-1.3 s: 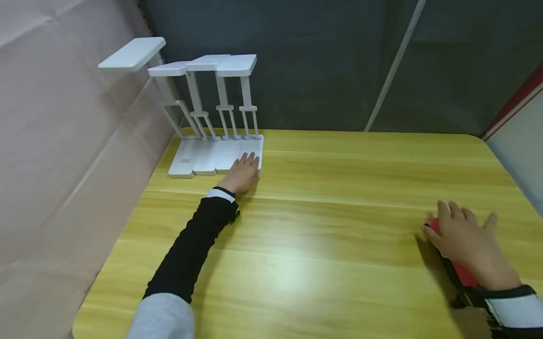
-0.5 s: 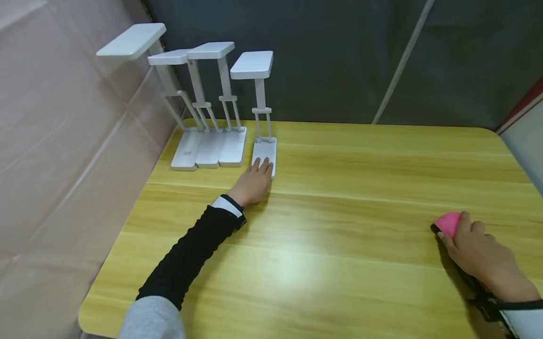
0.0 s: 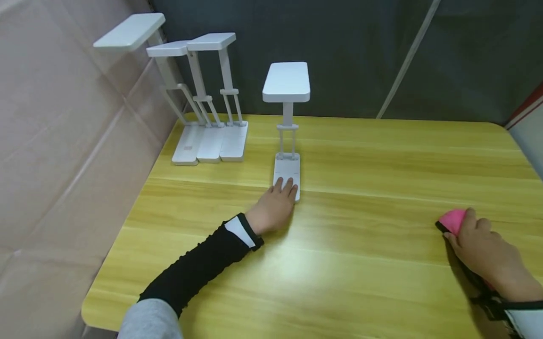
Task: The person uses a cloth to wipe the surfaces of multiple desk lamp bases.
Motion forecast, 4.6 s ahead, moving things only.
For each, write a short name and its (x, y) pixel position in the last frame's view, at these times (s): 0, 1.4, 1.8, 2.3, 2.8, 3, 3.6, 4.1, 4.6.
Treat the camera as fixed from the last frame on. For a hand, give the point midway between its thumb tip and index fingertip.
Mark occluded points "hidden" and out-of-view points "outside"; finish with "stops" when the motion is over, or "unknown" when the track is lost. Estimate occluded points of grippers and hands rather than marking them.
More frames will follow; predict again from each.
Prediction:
white folding desk lamp: (287, 127) (323, 159) (323, 159) (323, 160) (323, 161) (323, 161) (323, 162) hidden hidden
rolled pink cloth: (454, 223) (330, 199) (326, 213) (327, 248) (307, 198) (308, 206) (323, 237) (323, 203) (325, 243)
left hand: (296, 198) (309, 210) unknown
right hand: (470, 225) (338, 203) (331, 215) (332, 244) (314, 199) (314, 209) (323, 234) (329, 206) (328, 244)

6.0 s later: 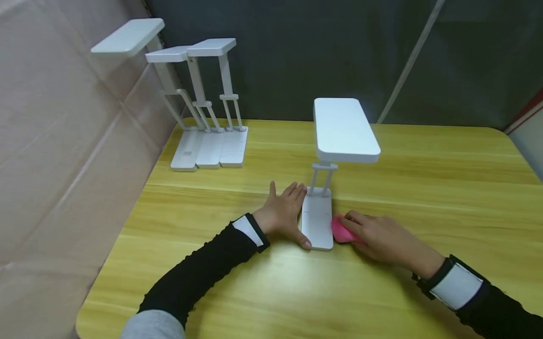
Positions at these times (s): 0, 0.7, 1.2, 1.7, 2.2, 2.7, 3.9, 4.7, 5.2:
rolled pink cloth: (343, 231) (347, 193) (340, 203) (344, 237) (311, 271) (321, 263) (323, 263) (329, 206) (335, 241)
right hand: (347, 233) (353, 195) (345, 206) (348, 241) (314, 270) (327, 261) (332, 263) (333, 210) (336, 244)

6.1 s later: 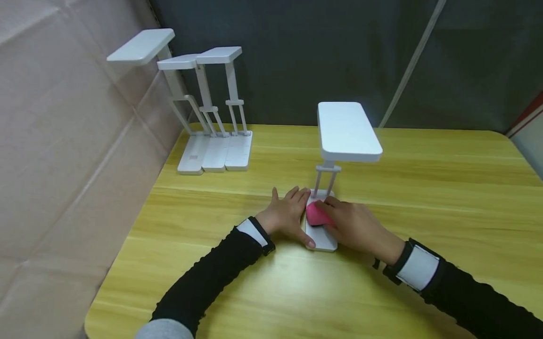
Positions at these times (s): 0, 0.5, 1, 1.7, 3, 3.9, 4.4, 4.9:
rolled pink cloth: (318, 215) (327, 245) (317, 204) (320, 238) (337, 252) (318, 219) (331, 247) (331, 208)
right hand: (322, 217) (328, 248) (322, 206) (325, 242) (340, 255) (322, 221) (330, 244) (336, 210)

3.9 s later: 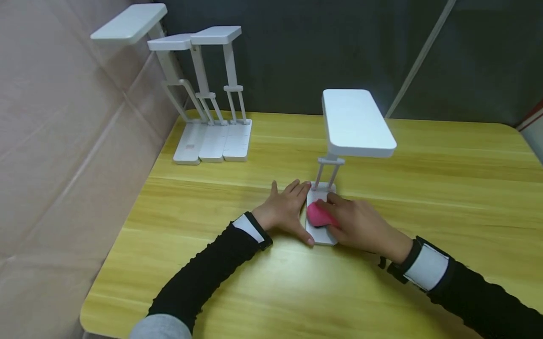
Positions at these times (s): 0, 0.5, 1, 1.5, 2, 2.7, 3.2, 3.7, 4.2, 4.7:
rolled pink cloth: (320, 215) (334, 246) (334, 204) (339, 246) (352, 191) (349, 223) (360, 208) (345, 193) (351, 239) (310, 264)
right hand: (324, 217) (333, 242) (338, 206) (339, 248) (357, 193) (353, 224) (361, 211) (350, 194) (355, 241) (314, 267)

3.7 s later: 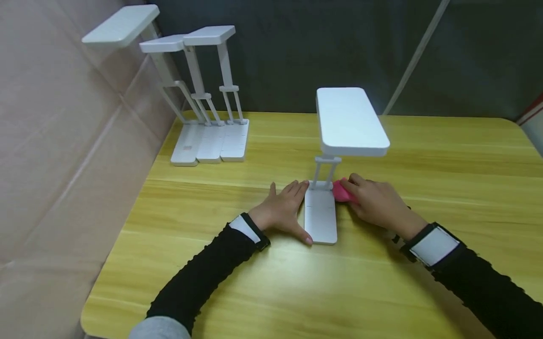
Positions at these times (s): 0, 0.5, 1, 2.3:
white folding desk lamp: (328, 160) (328, 160) (328, 160) (357, 138)
rolled pink cloth: (343, 192) (349, 239) (308, 265) (379, 252)
right hand: (348, 193) (353, 241) (312, 268) (388, 256)

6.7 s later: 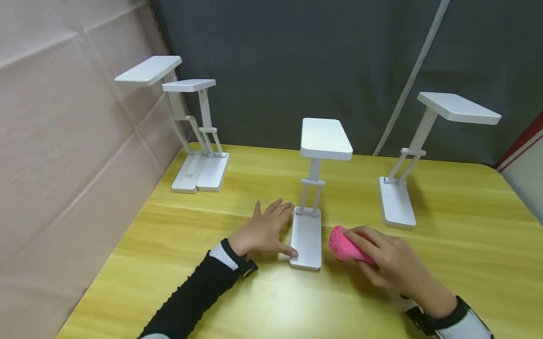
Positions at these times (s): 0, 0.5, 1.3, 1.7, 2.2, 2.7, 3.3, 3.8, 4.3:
rolled pink cloth: (346, 246) (319, 223) (322, 270) (300, 218) (298, 232) (305, 251) (323, 223) (318, 233) (322, 267)
right hand: (353, 247) (322, 224) (321, 269) (306, 220) (303, 234) (307, 255) (324, 228) (322, 234) (320, 268)

